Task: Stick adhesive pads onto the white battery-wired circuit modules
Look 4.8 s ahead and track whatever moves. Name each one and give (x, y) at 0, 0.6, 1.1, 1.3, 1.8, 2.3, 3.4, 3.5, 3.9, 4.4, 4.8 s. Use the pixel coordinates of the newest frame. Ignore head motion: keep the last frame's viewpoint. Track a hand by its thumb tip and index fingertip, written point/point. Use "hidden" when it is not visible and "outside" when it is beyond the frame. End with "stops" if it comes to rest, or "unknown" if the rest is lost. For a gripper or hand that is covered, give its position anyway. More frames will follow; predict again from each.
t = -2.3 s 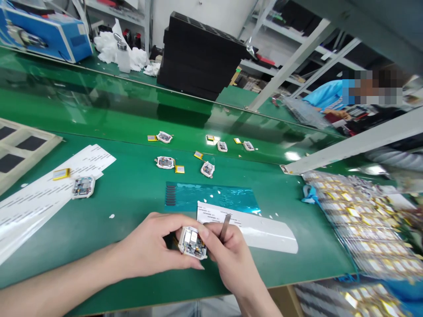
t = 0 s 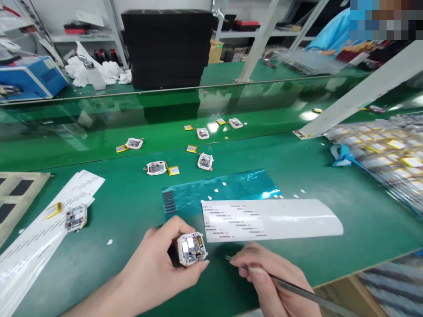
white circuit module with yellow battery: (192, 249) (190, 259) (192, 260) (192, 261) (192, 263) (193, 266) (196, 268) (196, 267) (196, 266) stops
metal tweezers: (291, 287) (252, 270) (247, 276) (248, 276) (260, 275) (254, 283) (257, 285) (257, 285) (260, 282) (269, 275) (270, 277)
left hand: (200, 260)/(193, 249) (202, 278)/(194, 253) (204, 278)/(196, 254) (204, 279)/(195, 255) (204, 281)/(197, 257) (204, 286)/(199, 264) (206, 284)/(203, 267) (206, 282)/(205, 266) (206, 286)/(205, 266) (207, 285)/(200, 263) (206, 286)/(199, 261)
right hand: (239, 259)/(227, 261) (218, 262)/(210, 251) (216, 262)/(205, 255) (216, 261)/(206, 256) (216, 257)/(207, 257) (217, 266)/(210, 267) unknown

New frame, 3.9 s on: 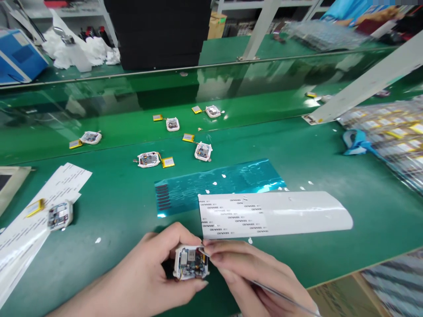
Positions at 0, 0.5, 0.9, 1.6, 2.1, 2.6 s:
white circuit module with yellow battery: (191, 262) (191, 260) (189, 260) (181, 234) (180, 244) (182, 248)
metal tweezers: (261, 285) (271, 278) (273, 281) (270, 273) (241, 282) (238, 286)
left hand: (201, 283)/(201, 263) (202, 284)/(196, 260) (201, 285)/(195, 258) (185, 244)/(189, 215) (194, 243)/(196, 228) (197, 250)/(200, 238)
right hand: (219, 262)/(207, 266) (217, 254)/(204, 255) (218, 253)/(205, 255) (228, 246)/(219, 246) (215, 258)/(204, 257) (211, 264)/(195, 266)

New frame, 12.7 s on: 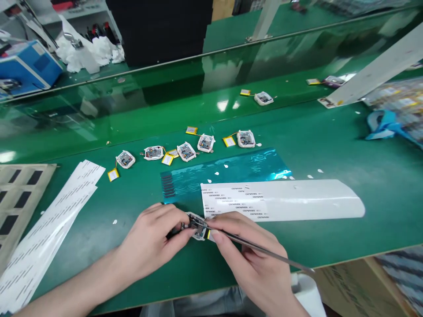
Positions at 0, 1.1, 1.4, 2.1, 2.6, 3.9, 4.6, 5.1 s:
metal tweezers: (254, 247) (240, 248) (239, 248) (241, 249) (283, 236) (222, 254) (212, 249) (289, 246)
white circuit module with yellow battery: (196, 226) (193, 223) (193, 223) (194, 224) (197, 227) (203, 234) stops
left hand: (191, 220)/(188, 226) (178, 227)/(180, 239) (178, 227)/(180, 238) (178, 226)/(183, 235) (193, 232)/(199, 219) (204, 240)/(203, 233) (210, 244)/(202, 238) (210, 241)/(205, 237)
right hand: (213, 227)/(204, 228) (201, 237)/(191, 236) (202, 236)/(190, 235) (201, 238)/(190, 240) (242, 210)/(233, 208) (226, 228)/(212, 224) (219, 229)/(209, 225) (287, 236)/(247, 237)

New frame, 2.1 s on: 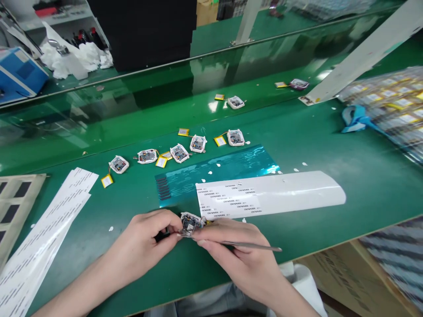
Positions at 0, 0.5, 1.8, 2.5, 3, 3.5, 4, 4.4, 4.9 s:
metal tweezers: (237, 244) (274, 229) (219, 251) (209, 247) (279, 237) (262, 247) (261, 243) (253, 246) (253, 251)
white circuit module with yellow battery: (190, 225) (194, 227) (203, 233) (207, 236) (206, 235) (205, 236) (202, 235) (197, 235) (194, 235)
left hand: (175, 227)/(181, 236) (191, 233)/(196, 219) (202, 239)/(201, 233) (208, 243)/(199, 237) (207, 239)/(203, 236) (207, 240)/(205, 237) (204, 239)/(205, 231) (200, 236)/(203, 232) (199, 240)/(201, 230)
right hand: (198, 237)/(188, 240) (236, 207)/(227, 206) (221, 225)/(208, 223) (215, 226)/(206, 224) (276, 227)/(242, 232) (232, 238)/(217, 233) (230, 233)/(214, 231) (221, 238)/(205, 233) (216, 245)/(201, 237)

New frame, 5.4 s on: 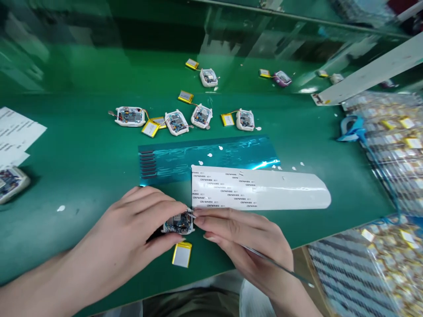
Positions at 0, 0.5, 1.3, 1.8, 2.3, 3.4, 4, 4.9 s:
metal tweezers: (254, 252) (253, 253) (260, 269) (256, 268) (252, 264) (249, 252) (279, 244) (265, 229)
left hand: (183, 226)/(188, 216) (186, 226)/(191, 217) (182, 230)/(189, 209) (173, 231)/(185, 217) (169, 234)/(183, 218) (182, 230)/(182, 213) (181, 232)/(185, 219) (163, 243)/(174, 233)
right hand: (204, 234)/(187, 227) (208, 235)/(193, 229) (202, 236)/(191, 229) (204, 238)/(188, 228) (203, 238)/(190, 231) (209, 235)/(192, 226) (238, 228)/(229, 215) (228, 213)/(221, 202)

